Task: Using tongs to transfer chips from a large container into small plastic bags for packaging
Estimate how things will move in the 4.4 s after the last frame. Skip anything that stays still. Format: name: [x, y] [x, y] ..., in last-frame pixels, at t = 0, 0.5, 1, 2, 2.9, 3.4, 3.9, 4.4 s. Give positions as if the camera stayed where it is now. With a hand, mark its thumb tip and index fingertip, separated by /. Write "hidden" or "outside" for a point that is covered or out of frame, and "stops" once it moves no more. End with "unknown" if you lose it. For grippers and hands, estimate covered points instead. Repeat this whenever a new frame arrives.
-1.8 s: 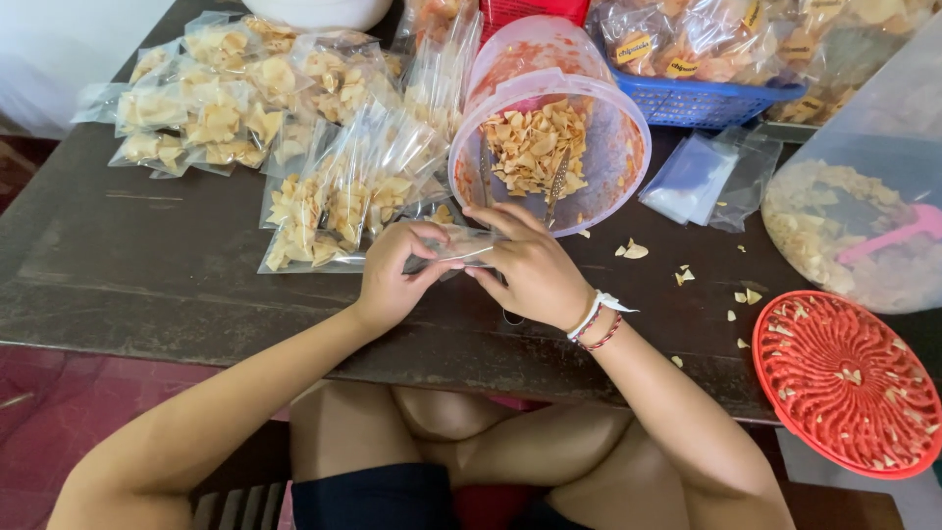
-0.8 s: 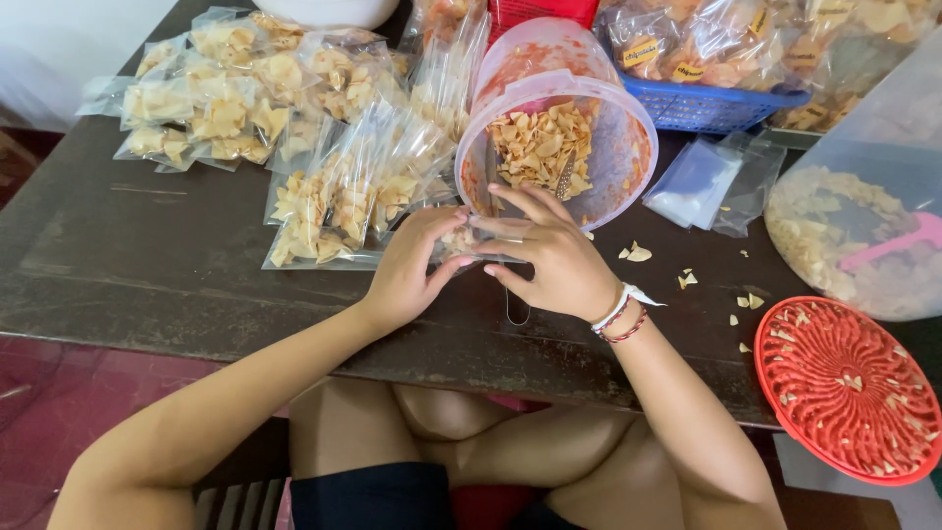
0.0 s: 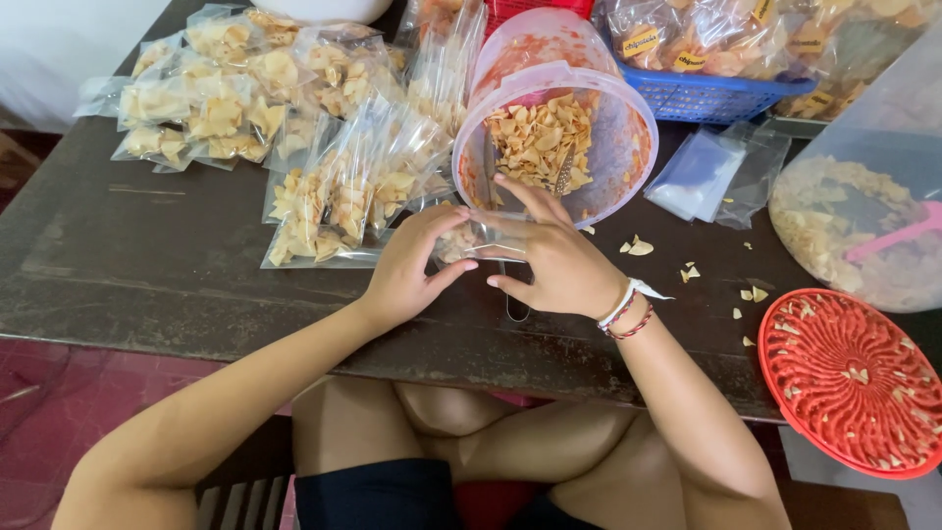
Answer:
small clear plastic bag: [478, 241] [477, 244] [485, 247] [481, 249] [478, 249] [481, 248] [428, 222] [425, 215]
left hand: [475, 258]/[469, 216] [477, 262]/[466, 206] [478, 261]/[482, 222] [472, 255]/[476, 223] [470, 252]/[476, 227] [471, 253]/[476, 230] [442, 225]/[428, 199] [437, 220]/[416, 196]
right hand: [491, 281]/[482, 255] [488, 289]/[481, 261] [485, 294]/[458, 261] [485, 292]/[472, 267] [490, 286]/[460, 258] [491, 275]/[477, 258] [534, 225]/[514, 214] [536, 240]/[496, 226]

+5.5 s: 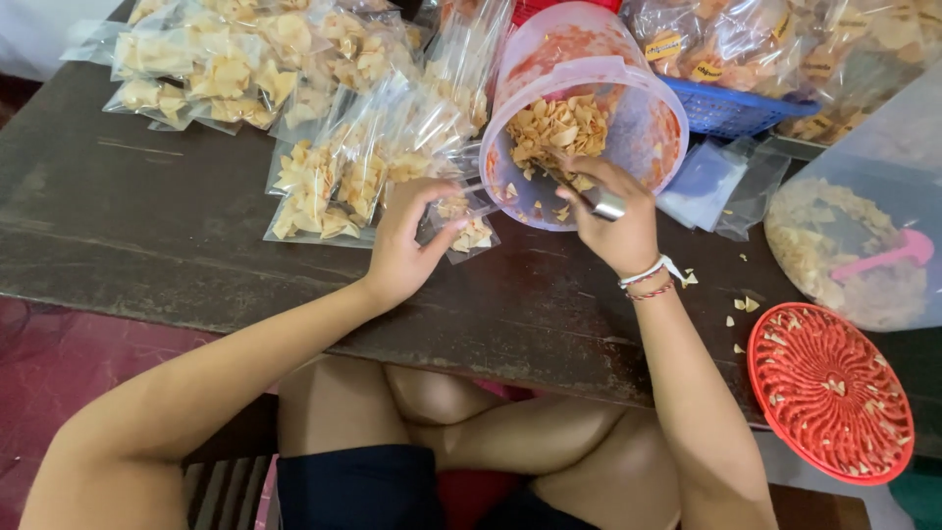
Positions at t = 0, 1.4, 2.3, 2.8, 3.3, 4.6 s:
small clear plastic bag: [450, 211] [484, 244] [482, 239] [484, 236] [483, 233] [466, 229]
metal tongs: [575, 180] [716, 140] [725, 144] [714, 155] [702, 163] [625, 176]
left hand: [465, 219]/[457, 188] [490, 253]/[505, 233] [489, 249]/[503, 235] [487, 245]/[500, 225] [484, 241]/[503, 212] [471, 225]/[484, 192]
right hand: [558, 188]/[566, 171] [739, 138]/[727, 131] [747, 140]/[730, 133] [734, 151]/[712, 141] [708, 161]/[697, 146] [587, 196]/[596, 172]

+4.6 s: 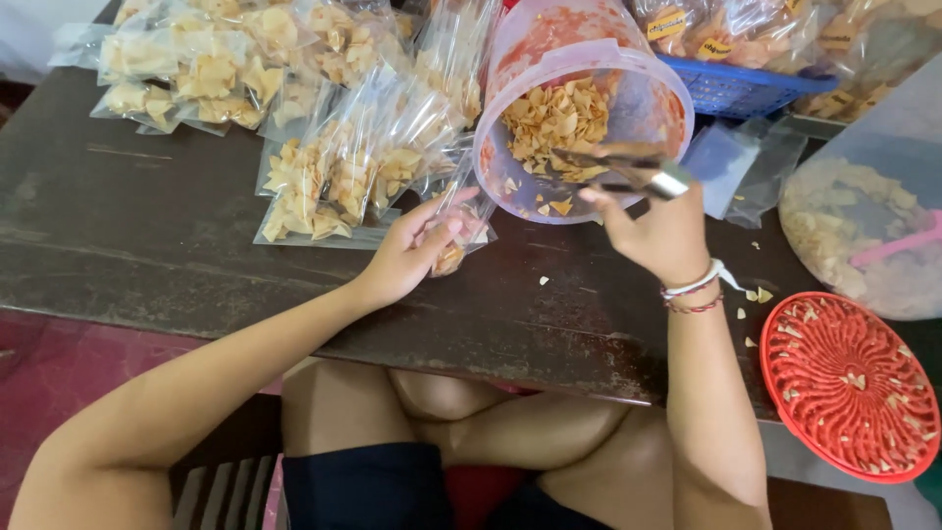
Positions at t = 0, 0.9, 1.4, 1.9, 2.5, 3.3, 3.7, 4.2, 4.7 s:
metal tongs: [621, 169] [655, 160] [634, 164] [612, 173] [629, 163] [619, 167] [609, 171] [621, 166] [609, 169]
right hand: [583, 190]/[592, 165] [614, 168]/[626, 155] [596, 170]/[611, 158] [580, 177]/[594, 167] [604, 169]/[616, 158] [595, 172]/[610, 154] [572, 175]/[591, 166] [595, 170]/[610, 156] [572, 173]/[588, 173]

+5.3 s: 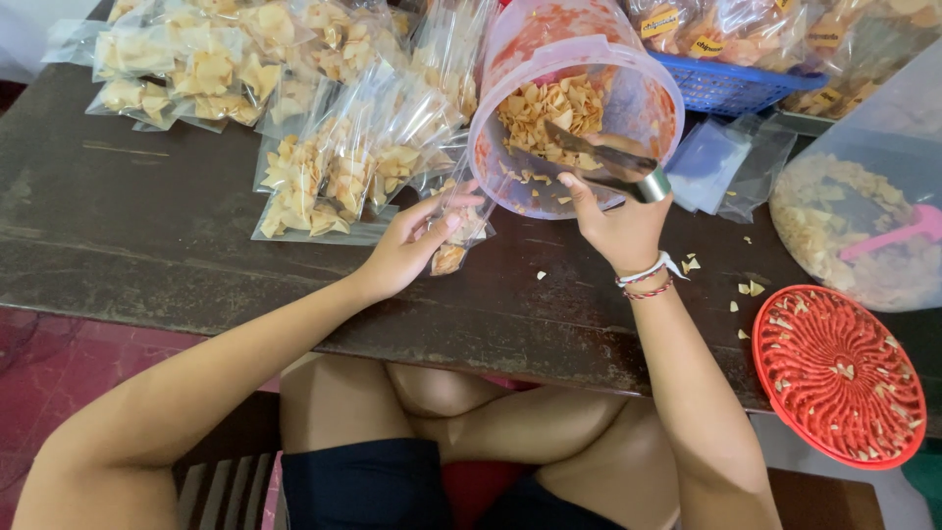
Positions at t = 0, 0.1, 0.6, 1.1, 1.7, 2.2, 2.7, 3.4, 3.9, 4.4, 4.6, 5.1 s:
metal tongs: [596, 165] [603, 164] [614, 158] [604, 161] [594, 162] [611, 159] [579, 178] [674, 134] [699, 129] [701, 139] stops
left hand: [459, 214]/[482, 198] [460, 214]/[481, 197] [461, 214]/[482, 197] [460, 215]/[483, 198] [461, 216]/[482, 198] [460, 216]/[481, 198] [460, 215]/[481, 197] [463, 223]/[478, 201] [468, 228]/[484, 206] [469, 229]/[489, 216] stops
right hand: [565, 168]/[589, 152] [570, 165]/[598, 144] [580, 165]/[599, 160] [570, 165]/[590, 155] [563, 167]/[587, 150] [584, 157]/[614, 129] [541, 185]/[564, 153] [666, 136]/[675, 126] [737, 124]/[718, 119] [731, 137]/[719, 130] [732, 138]/[719, 126] [716, 143]/[704, 127]

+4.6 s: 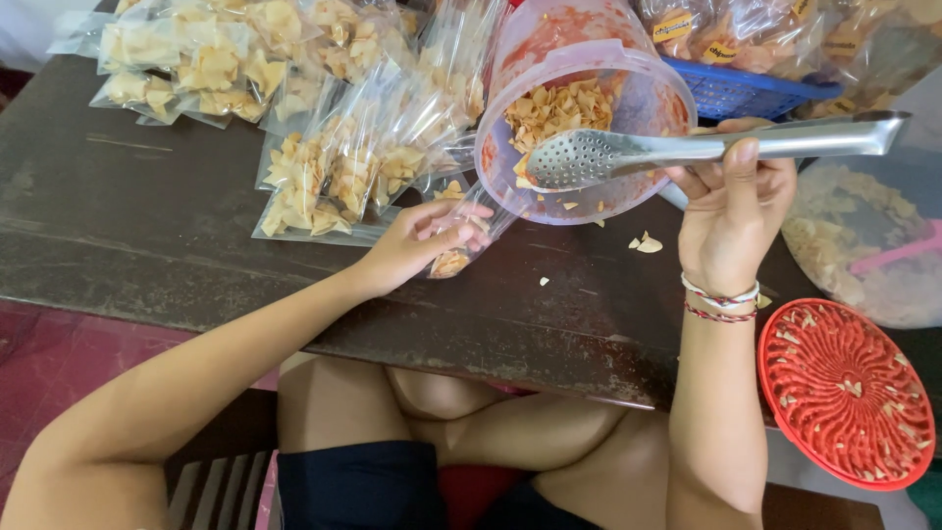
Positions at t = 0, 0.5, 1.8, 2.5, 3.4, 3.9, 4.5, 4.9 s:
metal tongs: [715, 147] [714, 152] [664, 155] [594, 177] [709, 132] [699, 147] [700, 151] [710, 165]
left hand: [472, 231]/[491, 217] [474, 237]/[494, 221] [447, 205]/[482, 231] [448, 210]/[478, 205] [459, 226]/[479, 217] [461, 226]/[486, 222] [465, 232]/[488, 222] [475, 246]/[487, 220]
right hand: [744, 146]/[731, 134] [728, 151]/[715, 134] [624, 174]/[649, 123] [563, 184]/[584, 159] [724, 135]/[767, 122] [733, 145]/[753, 133] [729, 153]/[758, 132] [727, 171]/[769, 143]

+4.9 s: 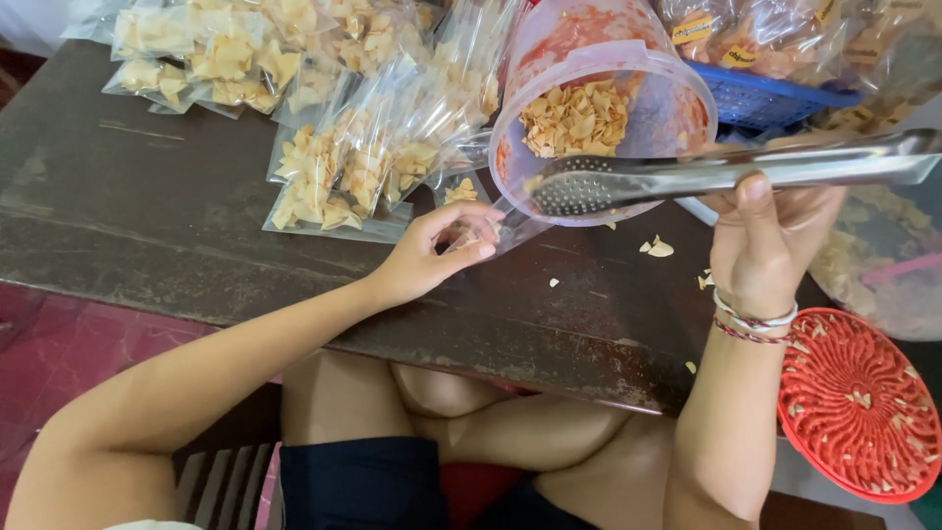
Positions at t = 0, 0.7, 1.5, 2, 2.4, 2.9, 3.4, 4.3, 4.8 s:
small clear plastic bag: [486, 234] [479, 230] [468, 227] [469, 228] [473, 228] [483, 236] stops
metal tongs: [733, 172] [741, 155] [660, 182] [668, 163] [706, 144] [720, 146] [707, 161] [732, 149] [639, 180]
left hand: [489, 247]/[502, 221] [480, 230]/[501, 214] [463, 213]/[493, 209] [461, 213]/[490, 203] [472, 224]/[496, 209] [481, 235]/[503, 222] [484, 239]/[508, 225] [480, 237]/[507, 226] [472, 228]/[502, 214]
right hand: [751, 179]/[795, 152] [776, 162]/[810, 135] [631, 205]/[648, 169] [640, 162]/[662, 145] [696, 149]/[749, 131] [750, 145]/[777, 142] [747, 162]/[758, 149] [772, 154]/[793, 143] [598, 194]/[627, 163]

